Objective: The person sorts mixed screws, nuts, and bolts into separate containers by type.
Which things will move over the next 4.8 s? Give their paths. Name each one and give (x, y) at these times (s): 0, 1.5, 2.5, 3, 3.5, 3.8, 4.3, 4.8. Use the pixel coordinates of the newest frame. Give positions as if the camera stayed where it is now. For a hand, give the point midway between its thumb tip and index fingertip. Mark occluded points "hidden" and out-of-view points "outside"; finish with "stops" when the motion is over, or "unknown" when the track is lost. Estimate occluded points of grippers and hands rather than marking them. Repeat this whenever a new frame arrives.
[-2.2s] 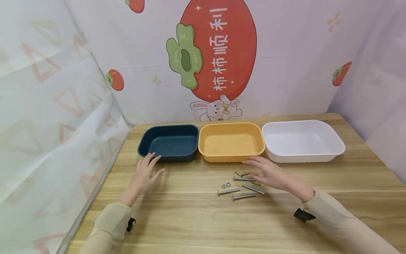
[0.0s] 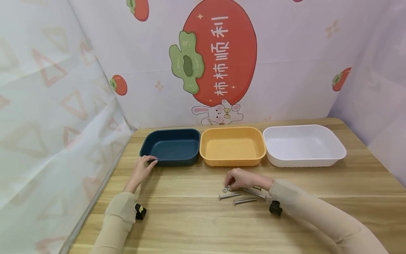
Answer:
small silver hex nut: (228, 188) (196, 161) (190, 152) hidden hidden hidden hidden hidden
right hand: (228, 190) (194, 162) (189, 153) (190, 152) (193, 155) (196, 158) (202, 163) (209, 173)

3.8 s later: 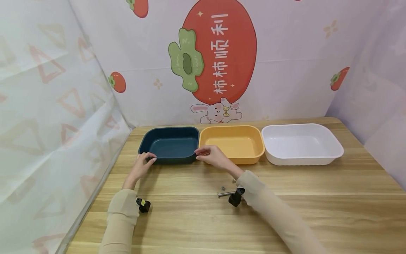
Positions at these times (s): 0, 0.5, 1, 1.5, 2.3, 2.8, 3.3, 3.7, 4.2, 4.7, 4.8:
small silver hex nut: (223, 188) (223, 188) (223, 188) (223, 188) (223, 188) (223, 188) (223, 188) (222, 187) (221, 185) (218, 181) (218, 179)
right hand: (196, 156) (201, 161) (208, 171) (216, 183) (222, 189) (222, 190) (223, 190) (222, 190) (221, 186) (219, 182) (218, 180)

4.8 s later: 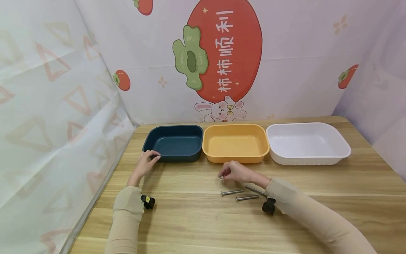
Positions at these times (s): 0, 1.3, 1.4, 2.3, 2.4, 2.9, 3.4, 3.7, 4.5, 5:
small silver hex nut: (221, 178) (206, 161) (203, 160) (197, 152) (196, 152) (195, 149) hidden hidden hidden hidden
left hand: (159, 157) (159, 157) (159, 157) (159, 157) (159, 157) (159, 157) (159, 157) (159, 157) (173, 152) (190, 152)
right hand: (221, 179) (204, 162) (203, 161) (196, 153) (195, 152) (193, 150) (194, 149) (198, 152) (216, 159) (231, 163)

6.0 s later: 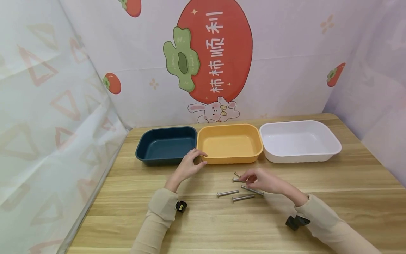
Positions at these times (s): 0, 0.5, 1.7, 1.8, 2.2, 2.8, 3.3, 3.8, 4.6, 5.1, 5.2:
long silver bolt: (243, 198) (243, 198) (242, 198) (242, 198) (241, 196) (241, 185) (240, 173) (240, 163) (237, 153) (236, 149) (236, 148)
right hand: (244, 185) (245, 196) (243, 200) (243, 200) (242, 198) (241, 187) (240, 175) (239, 164) (237, 155) (236, 150) (235, 150)

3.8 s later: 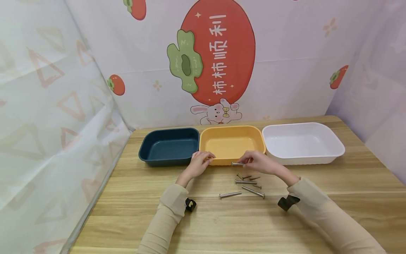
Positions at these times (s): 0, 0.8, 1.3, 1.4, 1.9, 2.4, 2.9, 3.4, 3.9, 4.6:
long silver bolt: (242, 164) (240, 155) (238, 150) (238, 150) (239, 154) hidden hidden hidden hidden hidden
right hand: (242, 166) (239, 156) (238, 151) (238, 151) (238, 145) (238, 148) (238, 153) (238, 164) (234, 178) (230, 192)

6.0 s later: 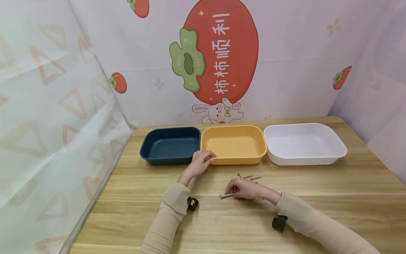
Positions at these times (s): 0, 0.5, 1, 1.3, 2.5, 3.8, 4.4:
long silver bolt: (231, 195) (231, 193) (232, 186) (234, 180) (239, 156) (237, 140) (237, 140)
right hand: (231, 197) (231, 195) (232, 188) (233, 182) (238, 158) (242, 154) (244, 164)

